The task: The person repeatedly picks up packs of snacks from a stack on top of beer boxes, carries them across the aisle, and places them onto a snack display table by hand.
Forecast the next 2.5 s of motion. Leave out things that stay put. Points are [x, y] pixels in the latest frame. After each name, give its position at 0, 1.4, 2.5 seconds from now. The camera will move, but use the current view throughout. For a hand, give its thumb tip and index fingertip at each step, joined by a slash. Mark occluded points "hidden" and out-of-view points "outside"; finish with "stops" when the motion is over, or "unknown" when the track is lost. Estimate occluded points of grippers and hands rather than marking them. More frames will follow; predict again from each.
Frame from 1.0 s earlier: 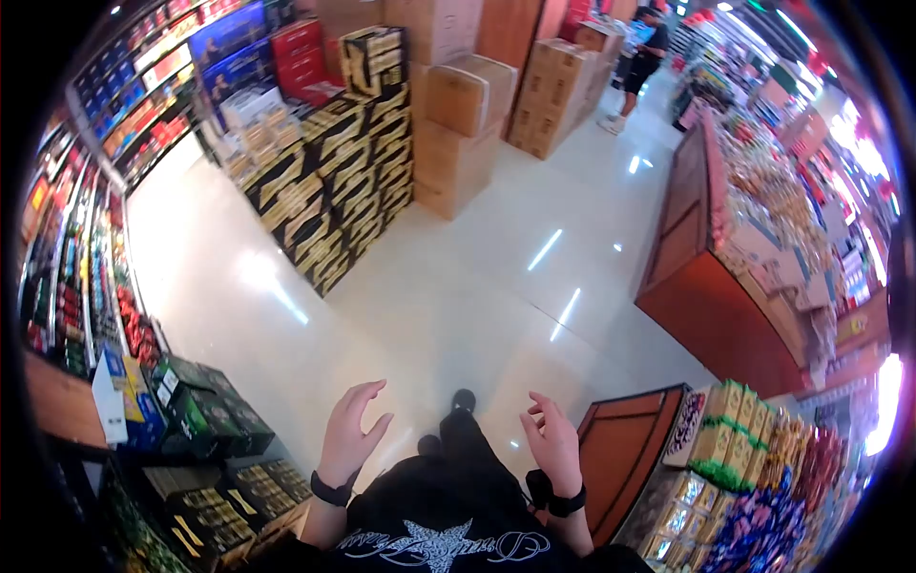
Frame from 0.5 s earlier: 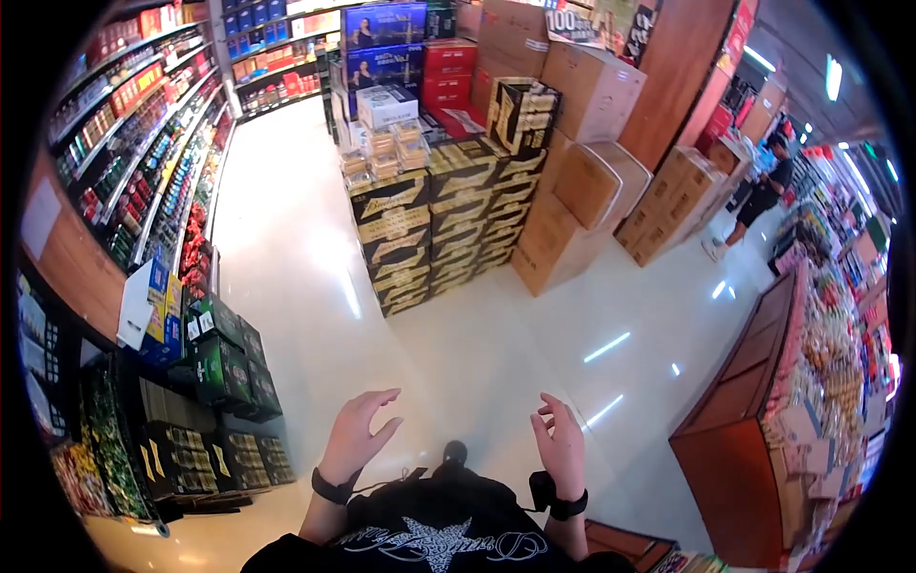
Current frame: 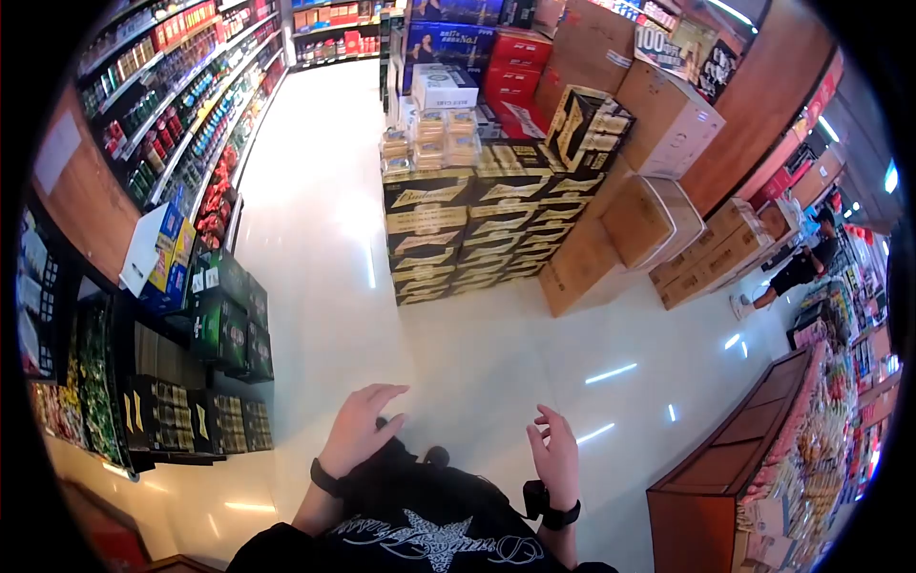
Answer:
left hand: [404, 419]/[405, 391] [325, 193]/[325, 181] [375, 150]/[378, 149]
right hand: [532, 429]/[542, 408] [411, 185]/[420, 174] [395, 154]/[411, 144]

